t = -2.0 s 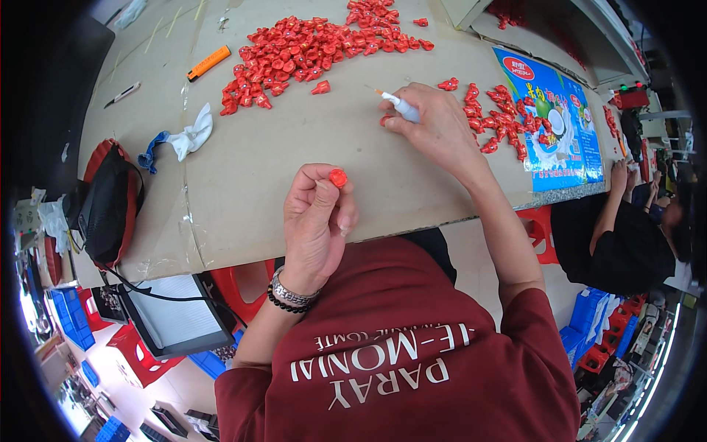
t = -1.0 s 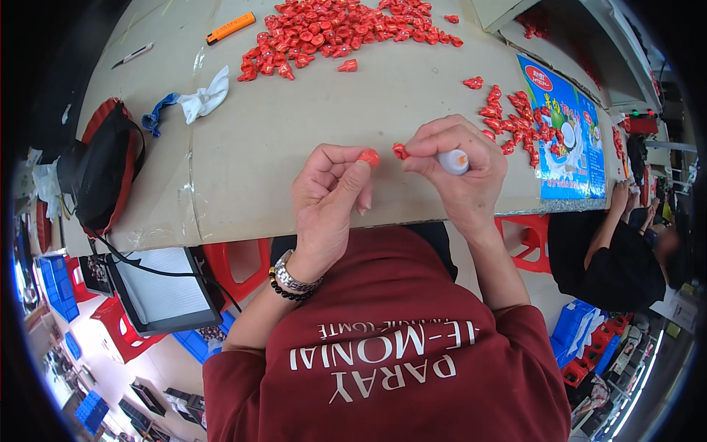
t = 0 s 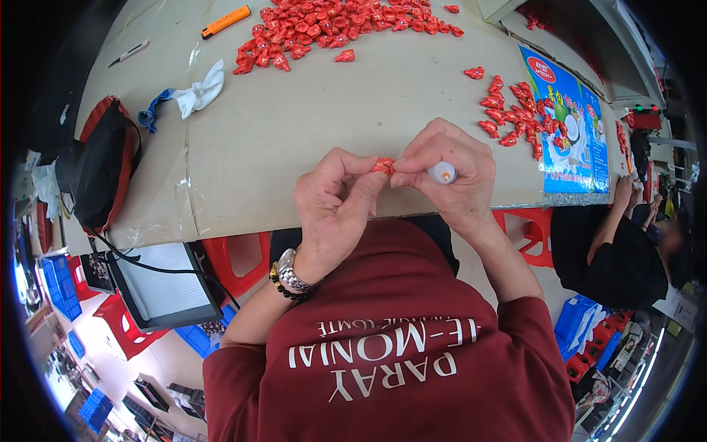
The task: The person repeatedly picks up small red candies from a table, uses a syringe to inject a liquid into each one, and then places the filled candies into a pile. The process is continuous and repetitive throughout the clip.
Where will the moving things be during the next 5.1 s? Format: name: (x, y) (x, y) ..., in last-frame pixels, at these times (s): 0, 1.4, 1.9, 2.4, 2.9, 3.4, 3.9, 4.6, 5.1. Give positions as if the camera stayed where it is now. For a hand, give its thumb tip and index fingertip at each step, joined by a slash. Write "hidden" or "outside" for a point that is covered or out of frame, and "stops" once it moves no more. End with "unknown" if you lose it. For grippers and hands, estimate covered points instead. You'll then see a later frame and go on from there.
white glue bottle with needle tip: (443, 172) (423, 185) (430, 161) (433, 178) (436, 158) (436, 161) (436, 169) (507, 127) (489, 107)
red cone-shaped piece: (380, 168) (379, 170) (379, 157) (383, 168) (385, 165) (388, 170) (389, 173) (466, 133) (511, 111)
small red rounded piece: (389, 165) (385, 172) (387, 159) (391, 172) (395, 161) (395, 169) (396, 173) (468, 138) (512, 119)
left hand: (376, 170)/(379, 168) (369, 171)/(372, 169) (364, 155)/(363, 156) (371, 174)/(371, 173) (379, 169)/(379, 169) (381, 174)/(379, 172) (381, 177)/(381, 177) (434, 124)/(440, 116) (471, 142)/(467, 99)
right hand: (393, 178)/(404, 165) (381, 183)/(396, 169) (387, 167)/(394, 149) (391, 177)/(399, 167) (396, 164)/(404, 157) (396, 166)/(406, 168) (394, 174)/(407, 172) (490, 121)/(490, 105) (510, 116)/(471, 86)

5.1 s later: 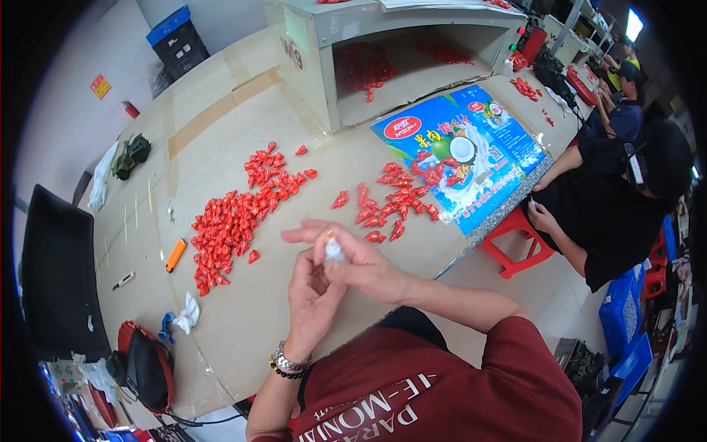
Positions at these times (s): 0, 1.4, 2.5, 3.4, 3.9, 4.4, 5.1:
white glue bottle with needle tip: (334, 250) (269, 301) (278, 292) (234, 296) (236, 305) stops
handful of small red pieces: hidden hidden hidden (289, 269) (292, 281) (304, 274) (304, 274)
group of assembled red pieces: (403, 197) (403, 197) (403, 197) (403, 197) (403, 197) (403, 197) (427, 176)
left hand: (346, 276)/(328, 244) (289, 301)/(272, 291) (294, 294)/(278, 284) (252, 288)/(243, 289) (252, 295)/(245, 295) stops
right hand: (327, 268)/(306, 254) (332, 69)/(336, 54) (352, 58)/(359, 53) (288, 285)/(283, 276) (285, 305)/(273, 253) (331, 226)/(324, 182) (370, 182)/(369, 149)

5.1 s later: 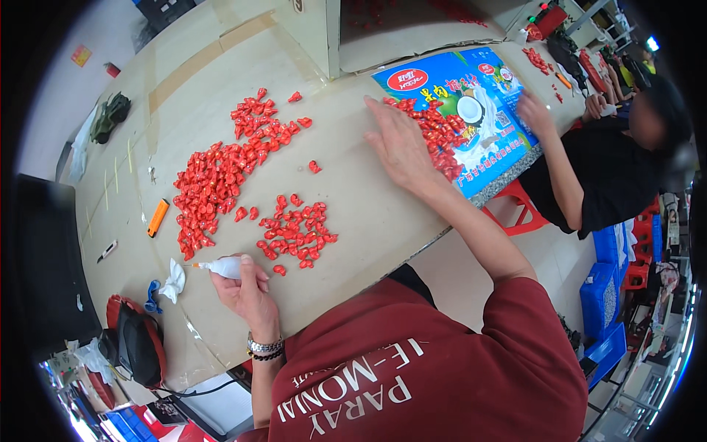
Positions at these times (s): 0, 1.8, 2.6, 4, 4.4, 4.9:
white glue bottle with needle tip: (228, 266) (226, 271) (187, 200) (358, 195) (354, 195) (337, 205)
group of assembled red pieces: (436, 135) (450, 117) hidden hidden hidden hidden
left hand: (243, 257)/(236, 258) (239, 260)/(229, 261) (199, 191)/(190, 198) (251, 222)/(242, 209) (256, 214)/(252, 205) (248, 235)/(253, 229)
right hand: (371, 134)/(373, 99) (258, 103)/(254, 91) (217, 161)/(210, 143) (343, 212)/(331, 184) (342, 206)/(334, 174) (336, 218)/(339, 181)

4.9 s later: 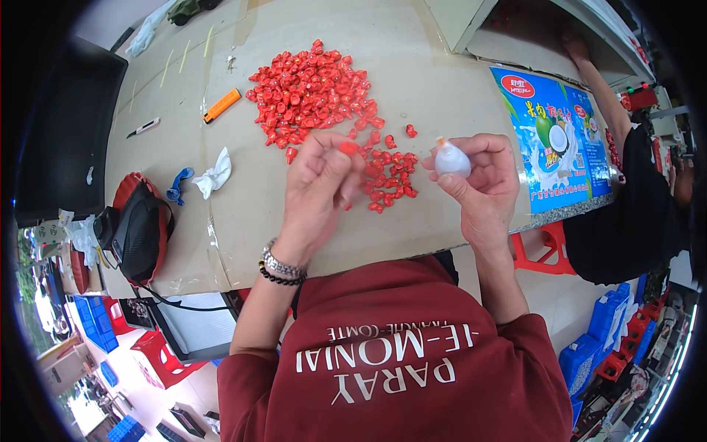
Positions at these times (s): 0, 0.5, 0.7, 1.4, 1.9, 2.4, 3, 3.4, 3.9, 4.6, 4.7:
white glue bottle with needle tip: (451, 161) (466, 184) (457, 196) (447, 207) (444, 211) (442, 210) (446, 127) (247, 48) (218, 77) (210, 78) (210, 78)
orange lighter: (222, 105) (222, 105) (222, 105) (222, 105) (222, 105) (222, 105) (222, 105) (222, 105) (222, 105) (229, 85) (234, 60)
red cone-shaped piece: (348, 148) (365, 188) (369, 194) (374, 201) (376, 200) (376, 200) (365, 188) (325, 139) (327, 147) (332, 149) (334, 149)
left hand: (344, 150)/(349, 147) (345, 179)/(372, 190) (346, 180)/(375, 198) (358, 185)/(381, 208) (358, 184)/(382, 207) (359, 185)/(382, 208) (344, 173)/(368, 194) (310, 126)/(330, 147) (310, 130)/(333, 154) (316, 131)/(337, 157) (318, 132)/(338, 157)
right hand: (444, 173)/(463, 140) (478, 192)/(483, 163) (457, 201)/(474, 176) (433, 217)/(450, 200) (434, 219)/(452, 206) (430, 220)/(447, 208) (441, 138)/(453, 96) (252, 62)/(247, 43) (228, 79)/(221, 63) (241, 82)/(236, 70) (243, 64)/(243, 51)

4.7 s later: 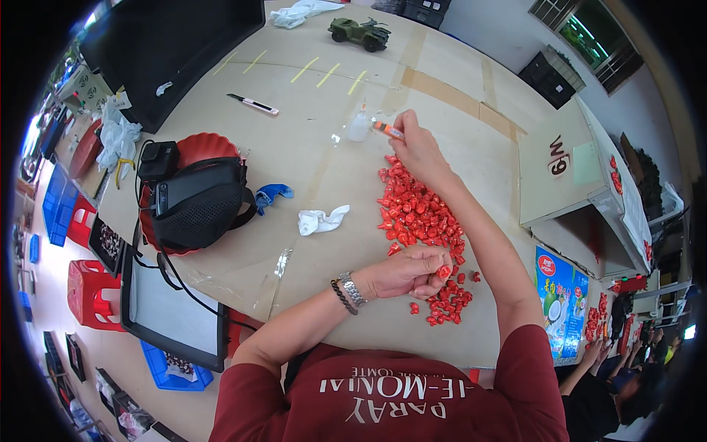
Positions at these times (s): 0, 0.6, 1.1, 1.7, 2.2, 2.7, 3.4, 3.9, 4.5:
white glue bottle with needle tip: (359, 126) (359, 126) (359, 126) (359, 126) (359, 126) (359, 126) (359, 126) (359, 125) (363, 156)
orange lighter: (390, 131) (384, 105) (383, 102) (382, 100) (385, 101) (384, 107) (384, 116) (358, 187) (358, 187)
red cone-shaped piece: (444, 272) (445, 270) (444, 269) (444, 269) (445, 268) (446, 269) (445, 274) (446, 288) (449, 295)
left hand: (444, 255)/(440, 277) (442, 253)/(444, 273) (442, 253)/(443, 274) (441, 252)/(443, 273) (442, 253)/(444, 272) (442, 254)/(445, 270) (443, 259)/(446, 275) (447, 272)/(446, 291) (453, 283)/(446, 302)
right hand: (392, 140)/(399, 129) (376, 110)/(391, 105) stops

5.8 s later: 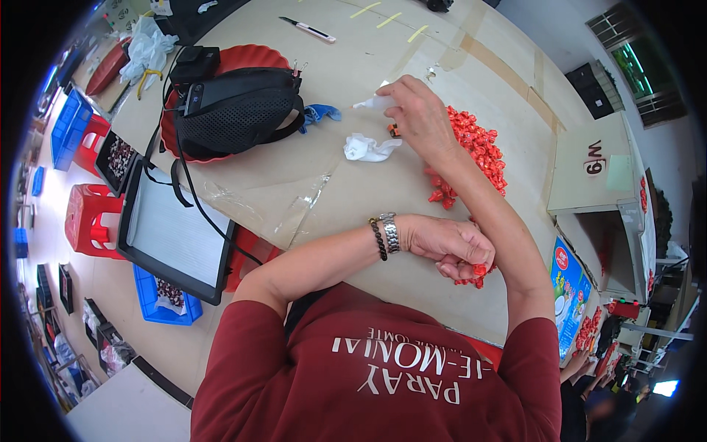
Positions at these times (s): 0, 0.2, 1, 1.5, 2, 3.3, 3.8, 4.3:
white glue bottle with needle tip: (381, 104) (429, 100) (534, 290) (531, 305) stops
red cone-shaped piece: (479, 270) (483, 265) (468, 254) (473, 269) (472, 271) (475, 264) stops
left hand: (489, 257)/(475, 275) (488, 247)/(479, 265) (460, 242)/(471, 255) (467, 251)/(478, 272) (467, 253)/(476, 275) (472, 260)/(475, 258) (472, 262)/(475, 257) (468, 266)/(468, 253)
right hand: (394, 110)/(386, 93) (431, 108)/(428, 89) (536, 291)/(538, 275) (513, 304)/(526, 302) (511, 305)/(522, 303) (513, 306)/(527, 306) (509, 299)/(521, 300) (507, 302)/(522, 304)

